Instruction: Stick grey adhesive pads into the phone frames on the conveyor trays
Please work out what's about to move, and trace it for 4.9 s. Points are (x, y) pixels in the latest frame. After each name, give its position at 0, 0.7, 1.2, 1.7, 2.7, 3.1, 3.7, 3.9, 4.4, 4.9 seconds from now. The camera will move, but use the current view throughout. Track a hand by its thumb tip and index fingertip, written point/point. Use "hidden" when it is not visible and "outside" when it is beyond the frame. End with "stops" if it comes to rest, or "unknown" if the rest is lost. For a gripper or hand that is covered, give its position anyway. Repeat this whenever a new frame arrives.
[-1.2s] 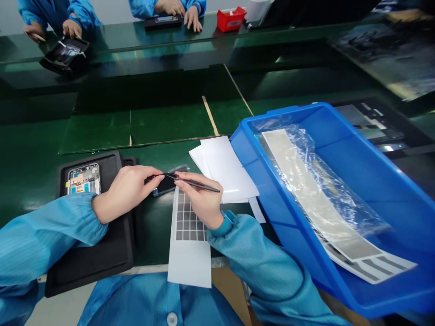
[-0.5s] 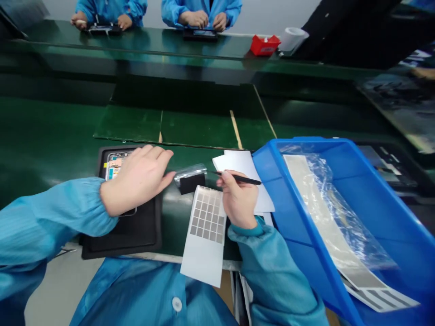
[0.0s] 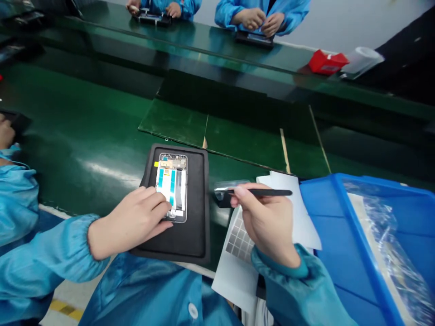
black tweezers: (257, 192) (194, 166) (194, 166) (193, 167) (296, 220) (309, 251) (289, 254) (288, 255) (287, 255) (300, 258)
left hand: (169, 223)/(166, 211) (159, 181)/(162, 171) (160, 182)/(164, 171) (160, 182)/(164, 172) (171, 179)/(174, 169) (249, 221)/(244, 221) (238, 235)/(249, 223) (237, 238)/(248, 224) stops
right hand: (236, 186)/(237, 188) (176, 164)/(180, 168) (175, 165)/(179, 168) (176, 166)/(179, 169) (265, 208)/(266, 207) (290, 237)/(288, 235) (271, 245)/(269, 241) (268, 245)/(269, 241) (267, 246)/(267, 240) (277, 245)/(278, 244)

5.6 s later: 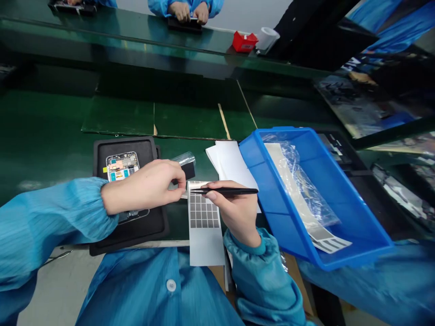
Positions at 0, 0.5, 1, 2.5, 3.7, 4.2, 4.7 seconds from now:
black tweezers: (226, 191) (192, 181) (157, 165) (143, 160) (166, 163) (210, 173) (233, 173)
black tray with phone frame: (126, 191) (126, 191) (126, 191) (126, 191) (126, 191) (131, 191) (34, 177)
small grey adhesive pad: (186, 194) (160, 190) (132, 179) (122, 176) (122, 177) hidden hidden
left hand: (182, 188)/(182, 193) (153, 182)/(154, 186) (107, 175)/(111, 170) (110, 182)/(113, 175) (114, 187)/(121, 179) (99, 179)/(90, 190) (3, 153)/outside
right hand: (206, 190)/(208, 185) (174, 183)/(178, 180) (140, 167)/(145, 169) (126, 164)/(131, 166) (147, 163)/(154, 166) (192, 170)/(195, 171) (217, 169)/(218, 173)

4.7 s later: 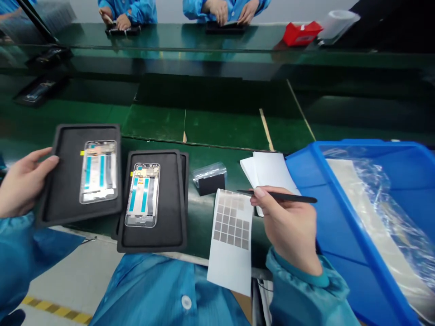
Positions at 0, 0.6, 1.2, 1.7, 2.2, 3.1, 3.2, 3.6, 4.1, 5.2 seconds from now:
black tweezers: (277, 196) (280, 210) (268, 223) (269, 223) (272, 224) (230, 214) (221, 211) (207, 197) (170, 176) (167, 177)
small grey adhesive pad: hidden hidden hidden hidden hidden (189, 213) (184, 212) (176, 199) (147, 184) (146, 185)
left hand: (66, 153)/(62, 150) (157, 177)/(158, 167) (230, 215)/(232, 206) (230, 215)/(233, 205) (228, 217)/(232, 206) (183, 206)/(182, 212) (178, 204)/(177, 210) (147, 217)/(149, 204) (155, 219)/(154, 213) (135, 195)/(138, 191)
right hand: (255, 188)/(256, 192) (259, 204)/(261, 203) (250, 216)/(250, 213) (250, 216)/(250, 213) (253, 217)/(254, 215) (207, 212)/(210, 207) (200, 210)/(203, 206) (188, 196)/(192, 195) (154, 177)/(159, 179) (152, 178)/(155, 180)

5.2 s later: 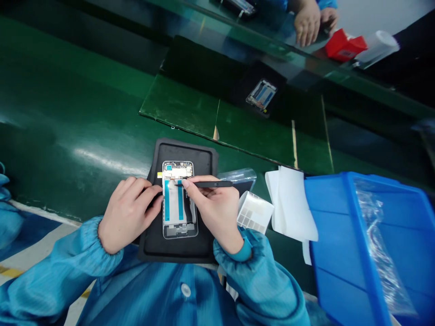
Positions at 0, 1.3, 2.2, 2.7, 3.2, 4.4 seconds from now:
black tweezers: (205, 184) (235, 190) (299, 193) (287, 198) (282, 199) (289, 197)
left hand: (160, 196)/(161, 190) (165, 198)/(173, 186) (189, 200)/(189, 188) (230, 184)/(232, 178) (237, 180)/(230, 178) (172, 182)/(172, 178)
right hand: (185, 181)/(186, 183) (210, 183)/(212, 184) (286, 183)/(279, 180) (275, 191)/(270, 187) (265, 192)/(268, 188) (270, 188)/(268, 188)

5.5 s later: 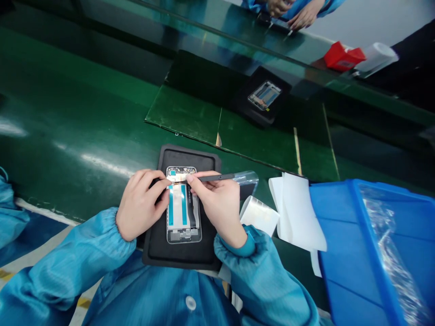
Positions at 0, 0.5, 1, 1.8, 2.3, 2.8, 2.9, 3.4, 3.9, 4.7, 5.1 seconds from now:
black tweezers: (207, 177) (206, 178) (223, 184) (258, 215) (292, 204) (291, 214) (295, 213) (301, 213) (294, 207) (298, 212) (311, 220)
black tray with phone frame: (185, 206) (185, 206) (185, 206) (162, 193) (97, 157) (99, 155) stops
stacked black trays with phone frame: (263, 96) (263, 96) (263, 96) (263, 96) (263, 96) (263, 96) (268, 91) (274, 81) (208, 133) (194, 207) (194, 207)
left hand: (165, 189)/(171, 184) (165, 190)/(171, 183) (171, 198)/(180, 186) (132, 165)/(128, 167) (95, 120)/(86, 122) (263, 108)/(250, 110) (268, 101)/(255, 103) (276, 81)/(262, 85) (191, 100)/(185, 96) (235, 193)/(238, 174) (250, 187)/(244, 185)
right hand: (187, 175)/(191, 178) (187, 175)/(190, 178) (201, 177)/(202, 178) (244, 210)/(237, 208) (279, 198)/(272, 194) (279, 205)/(283, 205) (284, 205)/(289, 204) (294, 204)/(294, 203) (286, 198)/(284, 195) (287, 201)/(282, 198) (298, 209)/(295, 205)

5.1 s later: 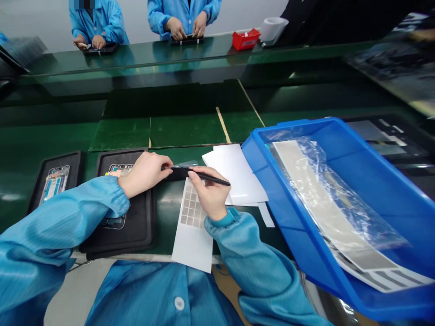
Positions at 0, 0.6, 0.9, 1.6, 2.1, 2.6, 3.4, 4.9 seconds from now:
black tweezers: (204, 176) (202, 177) (201, 177) (205, 171) (173, 167) (134, 170) (135, 170) (223, 203)
left hand: (171, 170)/(171, 170) (175, 172)/(175, 175) (175, 172)/(175, 175) (142, 179)/(142, 170) (118, 229)/(120, 221) (111, 199)/(112, 187) (112, 199)/(114, 185) (196, 201)/(201, 195)
right hand: (191, 172)/(192, 169) (188, 175)/(190, 170) (187, 175)/(189, 170) (193, 168)/(196, 167) (158, 166)/(164, 167) (120, 172)/(128, 174) (120, 173)/(127, 175) (205, 201)/(208, 199)

